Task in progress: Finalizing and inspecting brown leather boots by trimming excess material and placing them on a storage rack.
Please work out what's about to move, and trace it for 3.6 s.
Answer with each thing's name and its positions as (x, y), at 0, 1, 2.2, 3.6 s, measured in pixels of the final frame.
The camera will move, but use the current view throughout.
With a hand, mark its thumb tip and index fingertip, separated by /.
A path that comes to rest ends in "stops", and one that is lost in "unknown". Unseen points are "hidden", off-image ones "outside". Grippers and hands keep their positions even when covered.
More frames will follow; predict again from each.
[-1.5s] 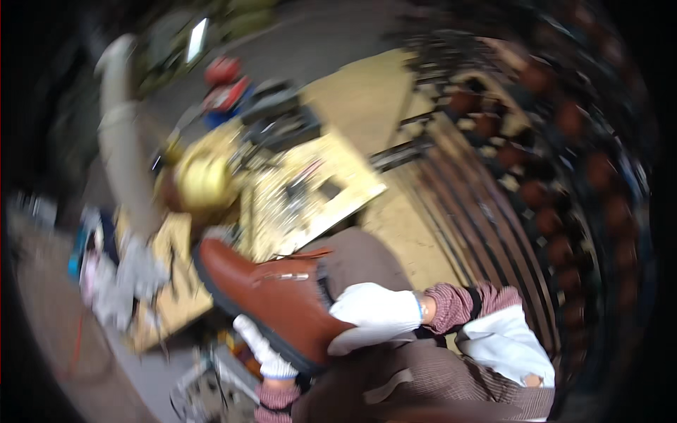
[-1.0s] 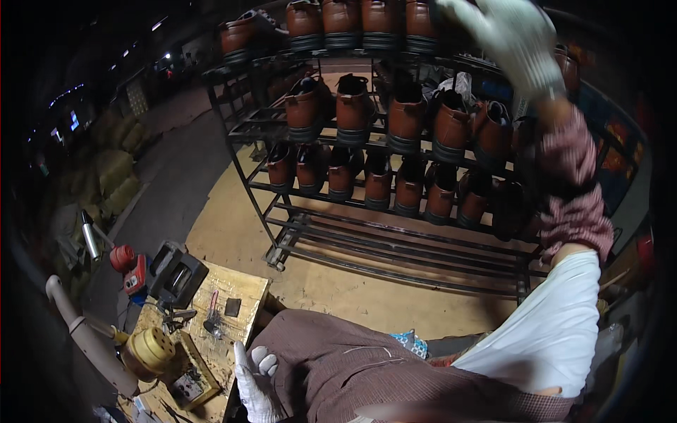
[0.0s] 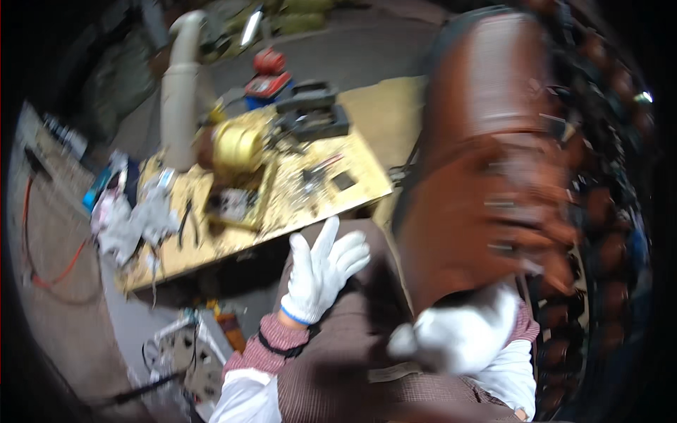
brown leather boot: (487, 169) (206, 250) (173, 193) (288, 250)
left hand: (288, 236)/(334, 218) (183, 264)/(200, 238) (142, 185)/(134, 202) (235, 266)/(267, 252)
right hand: (408, 329)/(408, 322) (356, 283)/(354, 266) (337, 274)/(331, 253) (330, 275)/(337, 260)

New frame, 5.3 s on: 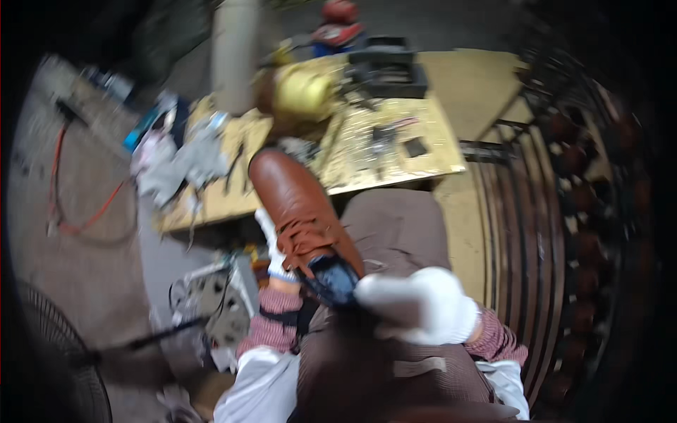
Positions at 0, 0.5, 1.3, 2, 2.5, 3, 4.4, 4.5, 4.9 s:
brown leather boot: (307, 227) (250, 172) (259, 171) (219, 145) hidden hidden (240, 206) (237, 212) (279, 226)
left hand: (255, 214)/(285, 192) (200, 157)/(225, 124) (214, 174)/(234, 161) (187, 143)/(172, 162) unknown
right hand: (385, 325)/(371, 296) (406, 279)/(413, 256) (411, 272)/(413, 250) (410, 265)/(412, 246) (404, 267)/(405, 246) (401, 262)/(402, 243) (431, 251)/(426, 249) (423, 242)/(416, 238) (401, 269)/(398, 249)

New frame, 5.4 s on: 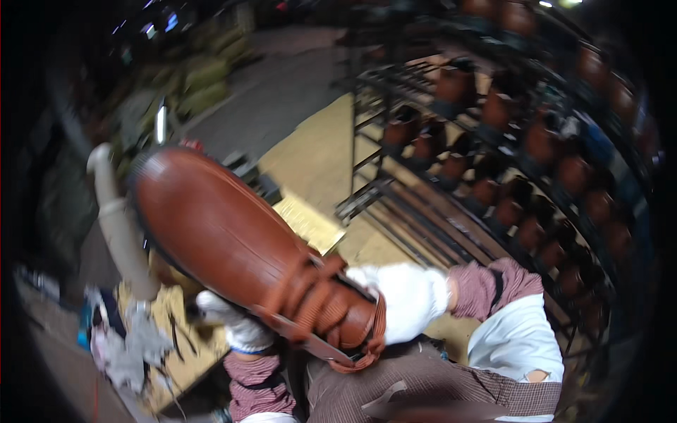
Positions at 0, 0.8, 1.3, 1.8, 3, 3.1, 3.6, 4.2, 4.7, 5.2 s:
brown leather boot: hidden (530, 28) (477, 90) (267, 343) (204, 331) (197, 326) (152, 310) (178, 332) (162, 332) (260, 358)
left hand: (214, 303)/(243, 256) (275, 285)/(270, 261) (309, 290)/(333, 266) (247, 351)/(260, 335) (168, 350)/(180, 327) (165, 342)/(175, 325) (131, 308)/(124, 328) (150, 342)/(146, 348) (133, 350)/(141, 338) (237, 388)/(236, 377)
right hand: (368, 324)/(367, 296) outside (487, 150)/(486, 136) (315, 381)/(283, 370) (356, 321)/(346, 312) (360, 323)/(351, 314) (350, 322)/(341, 312) (271, 342)/(265, 338) (333, 300)/(324, 283) (288, 261)/(282, 242)

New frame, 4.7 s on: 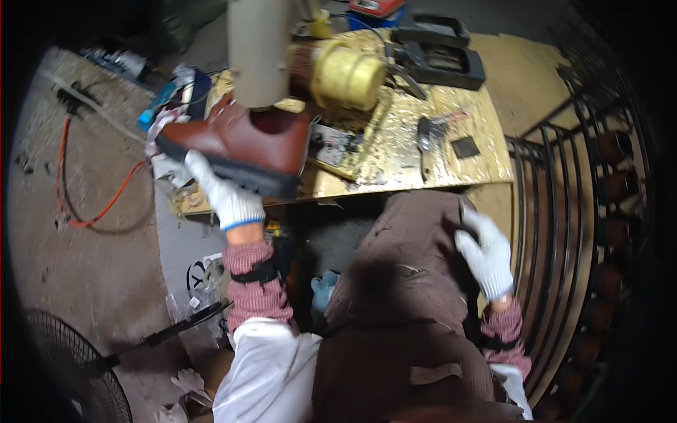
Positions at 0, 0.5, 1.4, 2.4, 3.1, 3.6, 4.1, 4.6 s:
brown leather boot: (243, 146) (337, 231) (266, 176) (339, 265) (339, 261) (342, 255) (342, 262) (341, 264)
wooden-handled brush: (424, 143) (430, 140) (450, 224) (411, 270) (429, 147) (423, 151) stops
red-handled thread snips: (452, 117) (452, 117) (452, 117) (452, 117) (452, 117) (446, 176) (433, 245) (419, 262)
left hand: (190, 158)/(212, 141) (290, 250)/(296, 234) (267, 194)/(261, 170) (366, 278)/(373, 269) (354, 279)/(360, 269) (360, 287)/(367, 272) (376, 291)/(383, 275) (387, 287)/(391, 274)
right hand: (458, 235)/(464, 210) (441, 153)/(448, 130) (457, 248)/(447, 237) (420, 283)/(428, 260) (439, 168)/(446, 149) (457, 113)/(452, 102) (442, 250)/(435, 245) (415, 276)/(417, 259)

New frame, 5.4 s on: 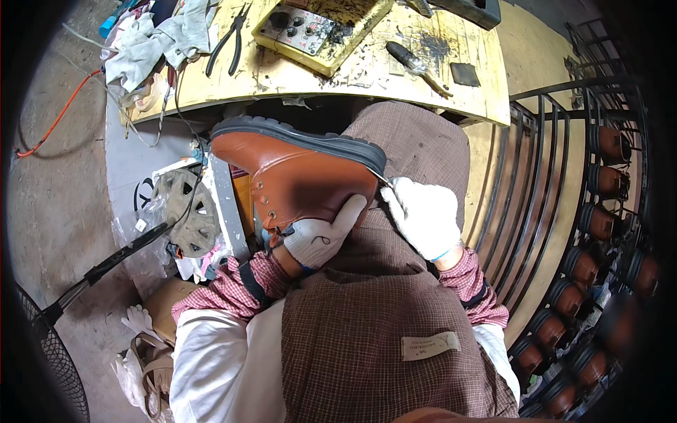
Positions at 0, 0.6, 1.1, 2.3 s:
brown leather boot: (299, 177) (301, 178) (300, 177) (237, 107)
left hand: (339, 219)/(356, 193) (351, 217)/(361, 197) (337, 202)/(343, 177) (267, 151)/(280, 116)
right hand: (388, 193)/(400, 198) (397, 192)/(400, 190) (431, 138)/(427, 141) (422, 11)/(427, 10)

